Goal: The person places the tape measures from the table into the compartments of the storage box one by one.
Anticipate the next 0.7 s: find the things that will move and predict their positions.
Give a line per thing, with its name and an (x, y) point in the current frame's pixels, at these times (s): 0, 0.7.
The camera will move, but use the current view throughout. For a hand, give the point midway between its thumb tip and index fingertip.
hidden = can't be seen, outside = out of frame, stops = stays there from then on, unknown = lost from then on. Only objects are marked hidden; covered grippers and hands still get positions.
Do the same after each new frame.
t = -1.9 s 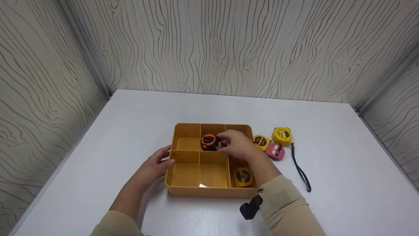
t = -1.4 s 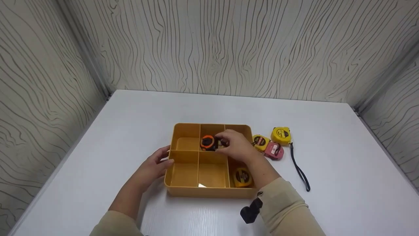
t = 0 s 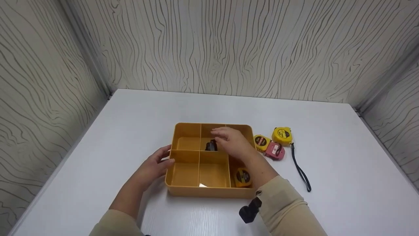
right hand: (218, 141) (236, 136)

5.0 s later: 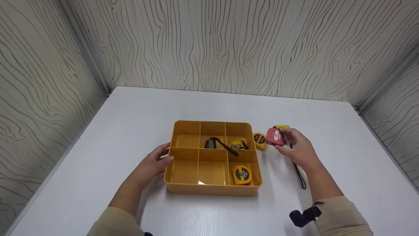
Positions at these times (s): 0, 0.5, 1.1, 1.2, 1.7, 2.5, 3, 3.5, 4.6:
pink tape measure: (276, 137) (258, 136) (235, 142) (232, 143) (224, 153) (218, 164) (214, 168) (210, 169) (210, 169)
right hand: (282, 144) (265, 143) (241, 149) (239, 150) (230, 159) (225, 171) (222, 171) unknown

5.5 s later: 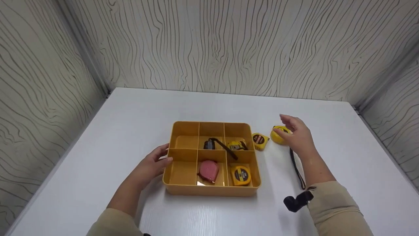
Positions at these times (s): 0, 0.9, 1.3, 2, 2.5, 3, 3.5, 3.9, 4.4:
yellow tape measure with black strap: (280, 134) (280, 133) (281, 133) (280, 134) (280, 137) (280, 139) (283, 140) (282, 133) (268, 124)
right hand: (281, 128) (290, 136) (287, 139) (286, 140) (286, 144) (286, 145) (290, 145) (289, 138) (276, 130)

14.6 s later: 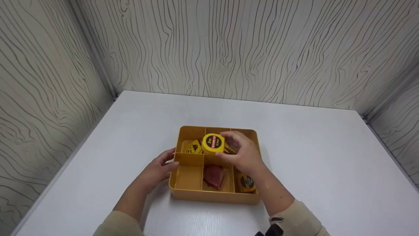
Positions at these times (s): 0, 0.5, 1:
yellow tape measure with black and red label: (213, 143) (196, 151) (191, 165)
right hand: (223, 149) (206, 157) (200, 169)

